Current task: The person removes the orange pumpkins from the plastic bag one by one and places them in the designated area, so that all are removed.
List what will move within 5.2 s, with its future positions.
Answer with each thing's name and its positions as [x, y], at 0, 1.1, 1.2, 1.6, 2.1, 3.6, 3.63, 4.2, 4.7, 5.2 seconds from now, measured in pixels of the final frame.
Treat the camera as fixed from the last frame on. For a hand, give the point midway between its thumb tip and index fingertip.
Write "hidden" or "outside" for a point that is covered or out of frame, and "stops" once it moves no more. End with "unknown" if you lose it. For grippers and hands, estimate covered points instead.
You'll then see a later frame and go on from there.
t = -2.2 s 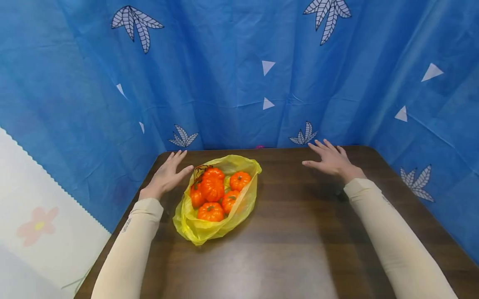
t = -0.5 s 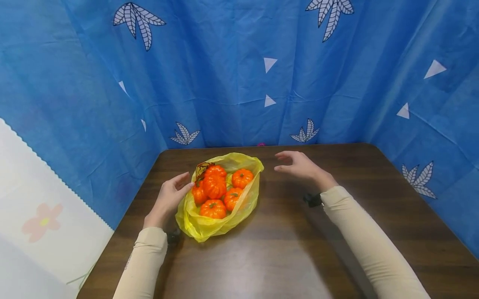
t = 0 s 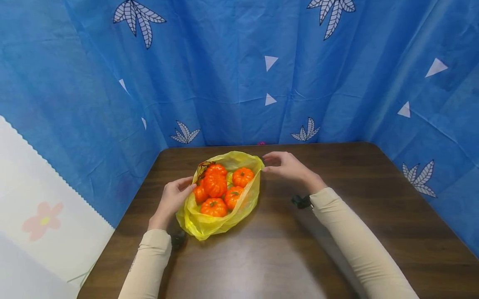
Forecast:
right hand: [262, 165] [240, 175] [239, 177] [239, 182] [241, 187] [239, 198] stops

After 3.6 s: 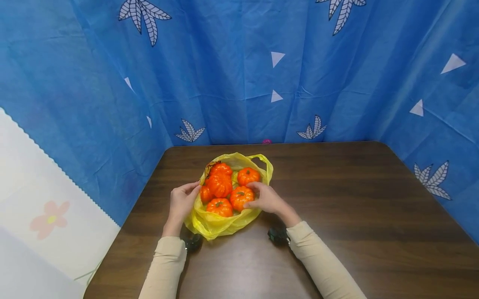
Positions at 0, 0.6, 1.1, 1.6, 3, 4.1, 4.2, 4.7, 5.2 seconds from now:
small orange pumpkin: [242, 199] [242, 198] [241, 198] [242, 196] [259, 176] [279, 166] [282, 166] [289, 166] [293, 169]
right hand: [244, 198] [244, 198] [244, 197] [245, 195] [264, 175] [286, 165] [288, 164] [296, 164] [300, 167]

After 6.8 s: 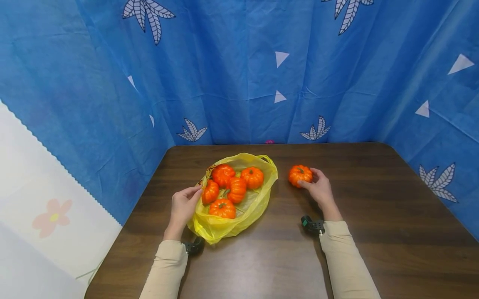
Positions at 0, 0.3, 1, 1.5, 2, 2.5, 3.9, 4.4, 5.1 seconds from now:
right hand: [307, 176] [308, 174] [303, 164] [285, 167] [263, 172] [244, 181] [225, 207] [225, 209] [226, 211]

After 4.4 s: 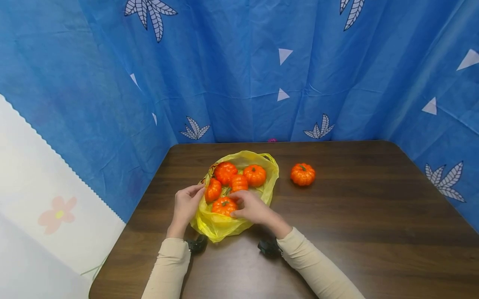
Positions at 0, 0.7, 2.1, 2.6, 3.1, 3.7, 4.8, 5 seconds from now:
small orange pumpkin: [225, 208] [222, 207] [223, 208] [224, 207] [225, 204] [230, 195] [251, 175] [256, 172]
right hand: [228, 208] [228, 209] [229, 211] [230, 209] [231, 206] [236, 196] [260, 176] [265, 174]

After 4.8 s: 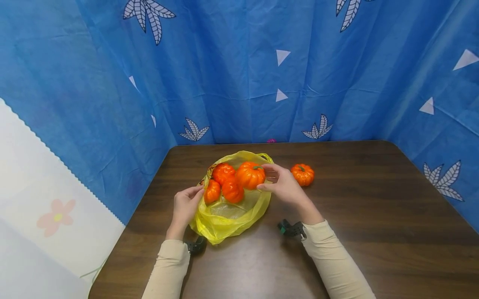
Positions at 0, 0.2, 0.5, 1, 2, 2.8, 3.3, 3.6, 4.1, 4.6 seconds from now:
small orange pumpkin: [250, 175] [255, 173] [263, 168] [271, 163] [289, 157] [305, 156] [316, 158] [322, 161] [327, 165] [329, 170]
right hand: [258, 176] [264, 174] [271, 170] [279, 165] [299, 158] [315, 157] [326, 160] [332, 162] [337, 166] [339, 171]

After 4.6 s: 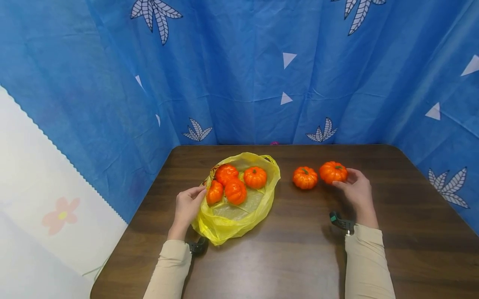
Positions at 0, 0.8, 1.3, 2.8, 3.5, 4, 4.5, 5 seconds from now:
right hand: [343, 175] [342, 180] [341, 180] [348, 173] [323, 164] [304, 165] [277, 174] [259, 180]

